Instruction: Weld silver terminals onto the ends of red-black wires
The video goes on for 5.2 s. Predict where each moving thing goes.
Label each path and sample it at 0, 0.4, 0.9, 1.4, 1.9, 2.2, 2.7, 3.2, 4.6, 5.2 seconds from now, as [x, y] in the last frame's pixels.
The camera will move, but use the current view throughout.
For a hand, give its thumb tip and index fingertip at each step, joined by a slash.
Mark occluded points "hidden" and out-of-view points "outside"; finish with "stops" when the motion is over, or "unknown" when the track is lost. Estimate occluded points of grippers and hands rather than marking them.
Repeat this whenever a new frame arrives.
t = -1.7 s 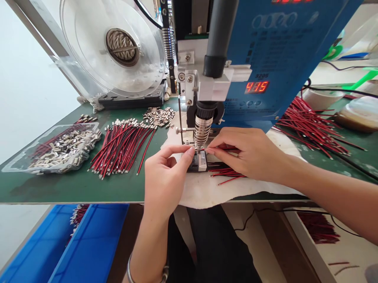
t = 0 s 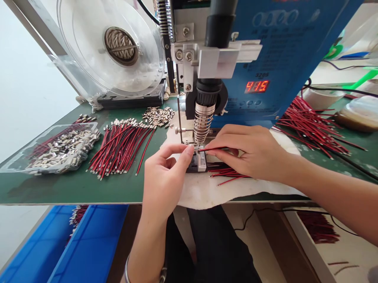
red-black wire: [221, 148] [225, 149] [225, 151] [226, 150] [229, 151] stops
left hand: [193, 146]/[190, 155] [193, 150]/[191, 156] [194, 150]/[190, 155] [187, 148]/[184, 157] [179, 157]/[180, 173] [179, 157]/[180, 174] [180, 157]/[179, 175] [179, 157]/[179, 174] stops

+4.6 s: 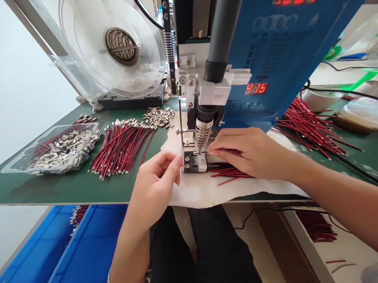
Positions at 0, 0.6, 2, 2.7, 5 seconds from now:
red-black wire: [230, 150] [230, 150] [258, 186] hidden hidden
silver terminal: [197, 153] [197, 153] [232, 158] hidden hidden
left hand: [180, 158]/[181, 172] [180, 157]/[181, 172] [257, 189]/[259, 218] [148, 155]/[145, 173] [75, 151]/[68, 149]
right hand: [214, 151]/[208, 158] [214, 151]/[209, 157] [251, 199]/[251, 190] [226, 168]/[236, 177] [235, 160]/[233, 163]

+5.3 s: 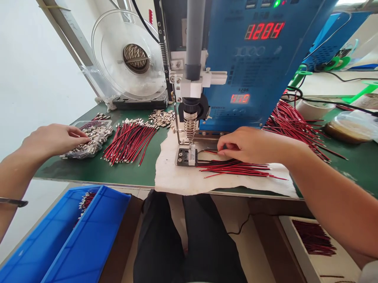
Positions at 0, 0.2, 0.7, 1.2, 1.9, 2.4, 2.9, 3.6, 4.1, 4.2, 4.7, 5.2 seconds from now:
red-black wire: [220, 152] [219, 151] [219, 145] [220, 144] [216, 141] [215, 143] [213, 145] stops
silver terminal: hidden hidden [147, 140] [181, 141] [184, 143] [187, 145] stops
left hand: [93, 142]/[85, 141] [88, 140]/[81, 140] [147, 142]/[148, 139] [184, 140]/[181, 142] [182, 141]/[181, 144] [187, 144]/[186, 147] [188, 144]/[185, 149] stops
right hand: [221, 154]/[224, 157] [221, 152]/[222, 155] [215, 148]/[214, 150] [210, 148]/[213, 154] [205, 147]/[212, 152] [203, 146]/[204, 154] [200, 147]/[202, 154] stops

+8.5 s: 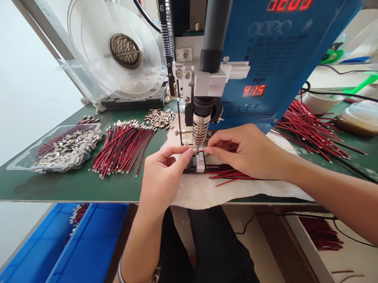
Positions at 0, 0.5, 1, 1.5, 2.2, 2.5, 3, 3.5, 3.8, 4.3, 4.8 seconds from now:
left hand: [195, 149]/[191, 154] [195, 149]/[190, 154] [195, 147]/[190, 155] [195, 150]/[190, 156] [195, 149]/[191, 155] [188, 145]/[187, 152] [176, 156]/[178, 173] stops

